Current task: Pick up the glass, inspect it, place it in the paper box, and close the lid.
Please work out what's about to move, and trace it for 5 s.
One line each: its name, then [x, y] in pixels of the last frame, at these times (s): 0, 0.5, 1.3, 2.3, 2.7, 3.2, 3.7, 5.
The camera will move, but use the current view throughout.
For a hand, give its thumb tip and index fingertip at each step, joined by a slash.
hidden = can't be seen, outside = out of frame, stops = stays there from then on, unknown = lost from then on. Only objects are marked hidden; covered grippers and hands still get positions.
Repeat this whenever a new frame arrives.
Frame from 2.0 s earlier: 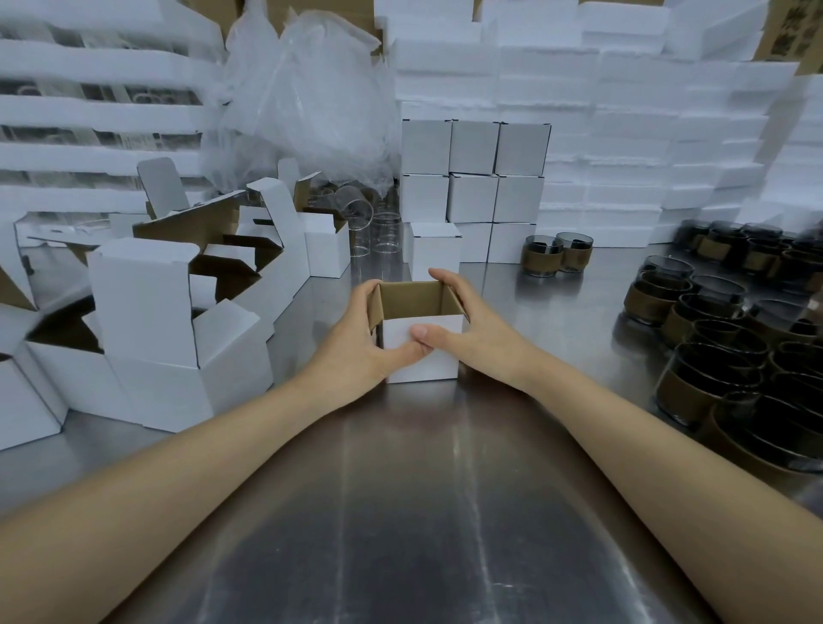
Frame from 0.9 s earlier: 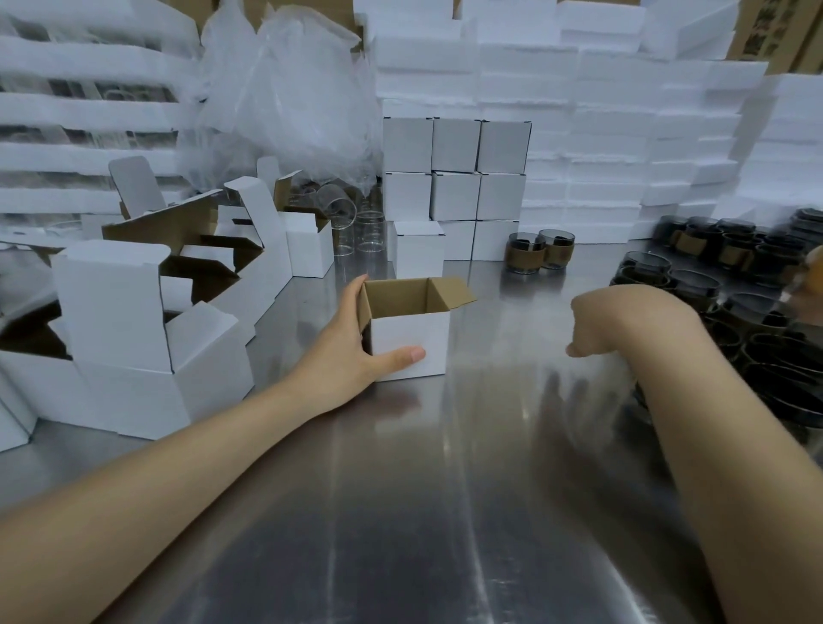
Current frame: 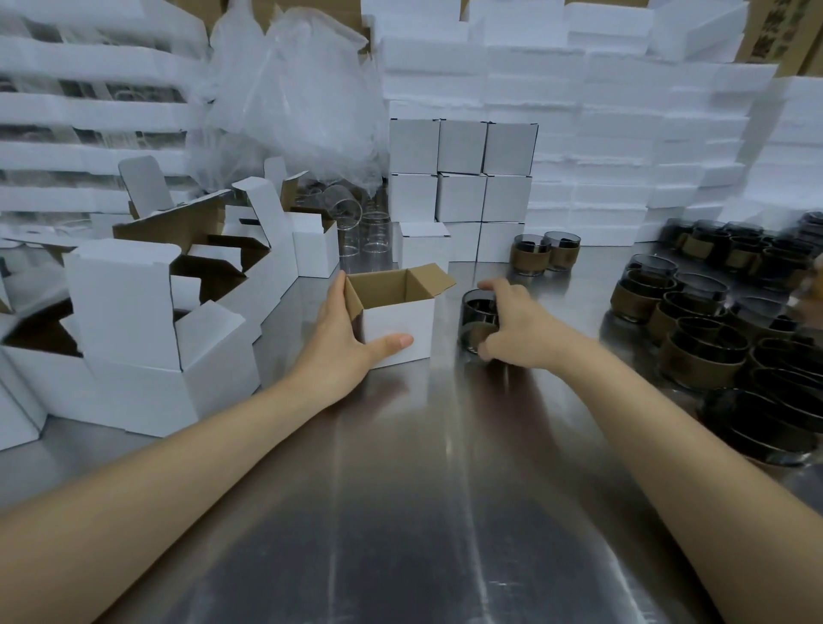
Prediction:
small white paper box: [392, 319] [394, 320] [377, 308] [412, 329] [412, 329] [416, 328] [363, 302] [368, 306]
smoked glass with brown sleeve: [482, 322] [458, 321] [449, 278] [454, 267] [449, 264] [454, 237] [437, 245] [454, 291]
left hand: [412, 333]/[345, 262] [413, 334]/[348, 264] [390, 316]/[316, 264] [422, 344]/[380, 276] [421, 342]/[380, 274] [421, 339]/[379, 274] [377, 304]/[308, 263] [380, 312]/[310, 264]
right hand: [478, 345]/[476, 284] [457, 350]/[453, 298] [439, 293]/[473, 252] [423, 296]/[490, 213] [421, 299]/[478, 227] [447, 253]/[483, 246] [466, 244]/[442, 246] [442, 277]/[399, 307]

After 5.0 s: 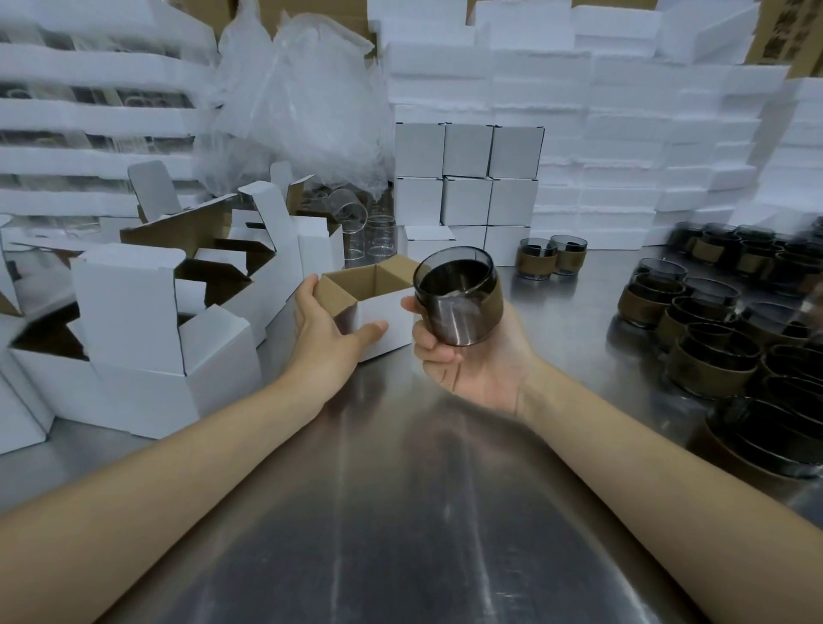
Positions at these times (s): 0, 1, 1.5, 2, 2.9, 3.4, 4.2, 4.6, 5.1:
small white paper box: [372, 310] [371, 311] [367, 309] [368, 310] [405, 327] [418, 336] [419, 332] [417, 331] [417, 341]
smoked glass with brown sleeve: [458, 296] [444, 291] [453, 286] [442, 286] [440, 266] [435, 279] [413, 304] [413, 304] hidden
left hand: [384, 316]/[315, 268] [388, 317]/[320, 267] [382, 315]/[312, 268] [381, 313]/[312, 267] [411, 331]/[366, 270] [418, 337]/[383, 268] [418, 342]/[347, 268] [412, 333]/[393, 267] [395, 303]/[413, 315]
right hand: [447, 282]/[402, 312] [463, 276]/[425, 275] [470, 285]/[432, 275] [464, 266]/[435, 281] [434, 296]/[465, 259] [440, 302]/[462, 271] [439, 299]/[436, 273] [448, 291]/[445, 274] [437, 309]/[429, 273]

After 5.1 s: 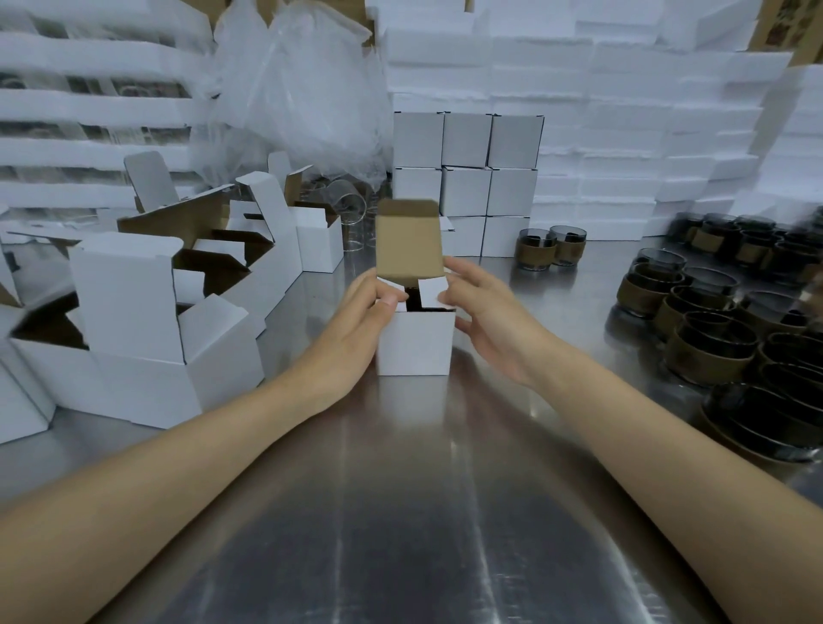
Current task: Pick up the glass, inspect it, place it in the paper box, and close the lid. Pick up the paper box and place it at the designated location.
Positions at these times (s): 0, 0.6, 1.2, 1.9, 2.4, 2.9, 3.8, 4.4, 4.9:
small white paper box: [415, 331] [413, 329] [403, 329] [401, 324] [439, 295] [473, 266] [439, 243] [425, 229] [425, 229]
left hand: [394, 292]/[412, 305] [403, 303]/[385, 265] [397, 289]/[410, 282] [388, 290]/[415, 271] [382, 286]/[402, 277] [382, 295]/[410, 303] [389, 295]/[414, 314] [385, 335]/[399, 327] unknown
right hand: [435, 298]/[427, 263] [443, 274]/[423, 280] [417, 288]/[400, 281] [419, 295]/[399, 291] [449, 304]/[461, 266] [512, 285]/[515, 241] [471, 280]/[479, 253] [449, 312]/[430, 303] [138, 389]/[195, 272]

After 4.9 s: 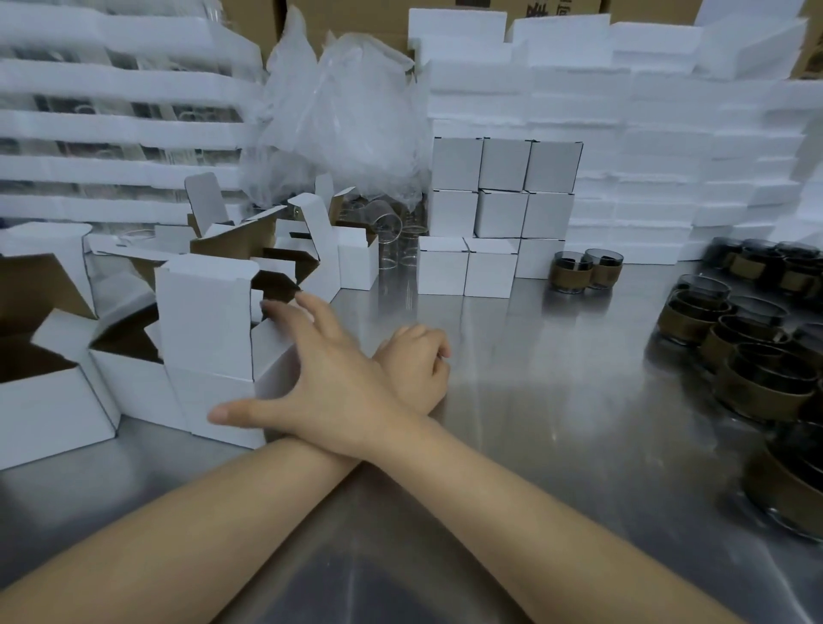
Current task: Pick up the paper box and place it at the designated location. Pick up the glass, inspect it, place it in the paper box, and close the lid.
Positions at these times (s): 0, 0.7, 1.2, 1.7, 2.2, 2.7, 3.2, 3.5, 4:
small white paper box: [231, 367] [504, 304] [439, 320] [439, 313] [447, 325] [446, 331] [430, 328] [433, 329] [422, 324]
smoked glass with brown sleeve: [764, 382] [764, 382] [764, 382] [764, 382] [764, 382] [764, 382] [764, 382] [764, 382] [502, 345]
right hand: [210, 403]/[260, 291] [477, 301]/[534, 271] [443, 348]/[451, 295] [436, 349]/[435, 308] [437, 349]/[470, 273] [436, 355]/[458, 333] [601, 330]/[615, 315] [629, 348]/[644, 327] [485, 343]/[478, 275]

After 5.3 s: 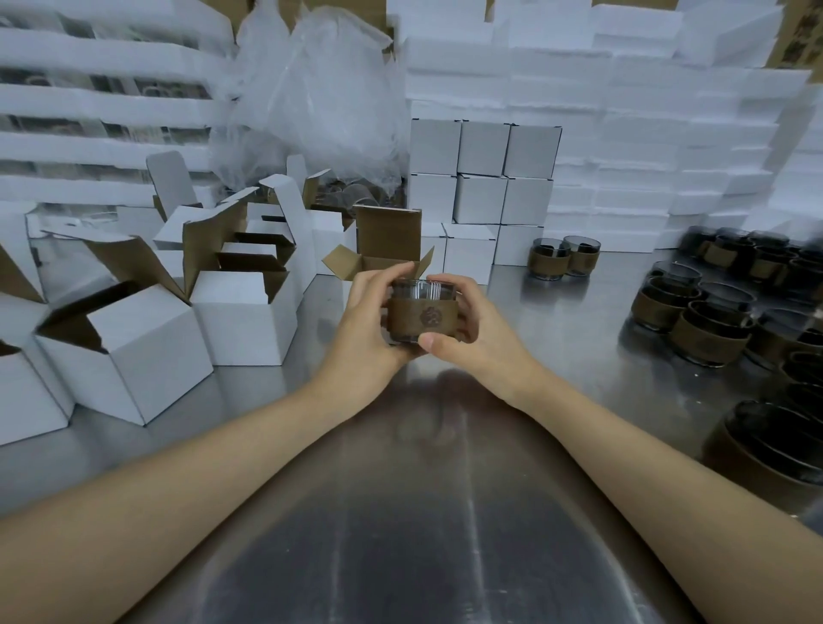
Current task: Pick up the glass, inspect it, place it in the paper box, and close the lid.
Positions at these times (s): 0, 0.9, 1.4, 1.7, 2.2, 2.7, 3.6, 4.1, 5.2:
smoked glass with brown sleeve: [423, 311] [420, 300] [416, 311] [414, 307] [421, 303] [424, 298] [434, 308] [424, 302] [435, 292]
left hand: [433, 344]/[415, 267] [436, 341]/[411, 261] [437, 346]/[420, 281] [437, 342]/[416, 278] [441, 339]/[415, 269] [422, 328]/[399, 247] [437, 335]/[412, 257] [432, 331]/[408, 251] [431, 307]/[412, 259]
right hand: [415, 339]/[425, 283] [413, 334]/[434, 264] [414, 338]/[420, 265] [413, 338]/[424, 263] [425, 332]/[436, 270] [435, 328]/[443, 264] [435, 339]/[440, 273] [429, 331]/[442, 262] [435, 307]/[443, 273]

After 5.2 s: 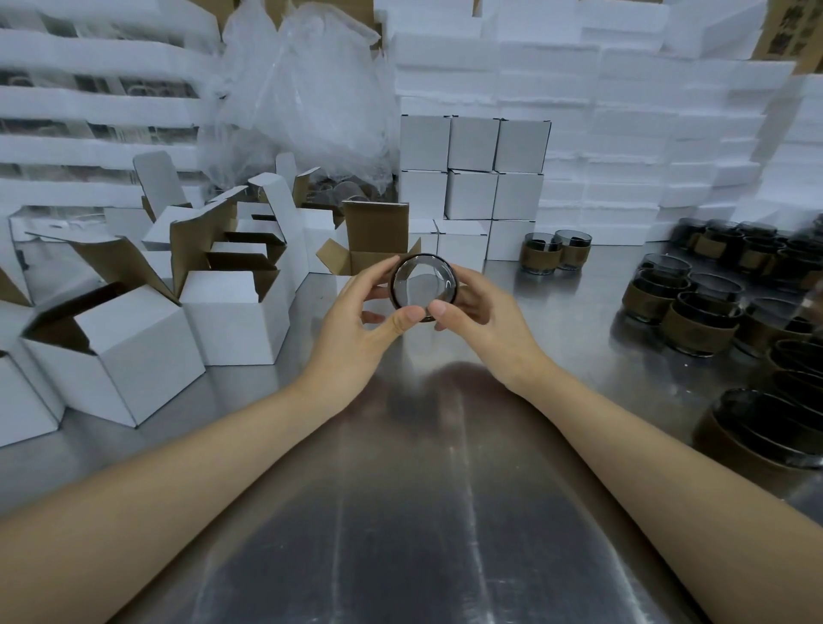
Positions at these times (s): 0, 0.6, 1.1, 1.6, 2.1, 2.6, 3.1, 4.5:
small white paper box: [368, 268] [368, 268] [368, 268] [368, 268] [368, 268] [368, 268] [412, 313] [405, 330]
smoked glass with brown sleeve: [423, 287] [417, 298] [414, 308] [421, 306] [414, 307] [422, 296] [440, 269] [415, 293]
left hand: [422, 303]/[402, 255] [431, 314]/[407, 259] [426, 339]/[416, 258] [445, 343]/[416, 258] [438, 343]/[402, 243] [399, 324]/[381, 262] [408, 314]/[409, 262] [440, 322]/[397, 250]
right hand: [427, 303]/[434, 269] [408, 330]/[417, 277] [415, 337]/[425, 272] [421, 342]/[436, 282] [412, 319]/[421, 272] [410, 322]/[437, 258] [433, 284]/[469, 246] [423, 302]/[436, 297]

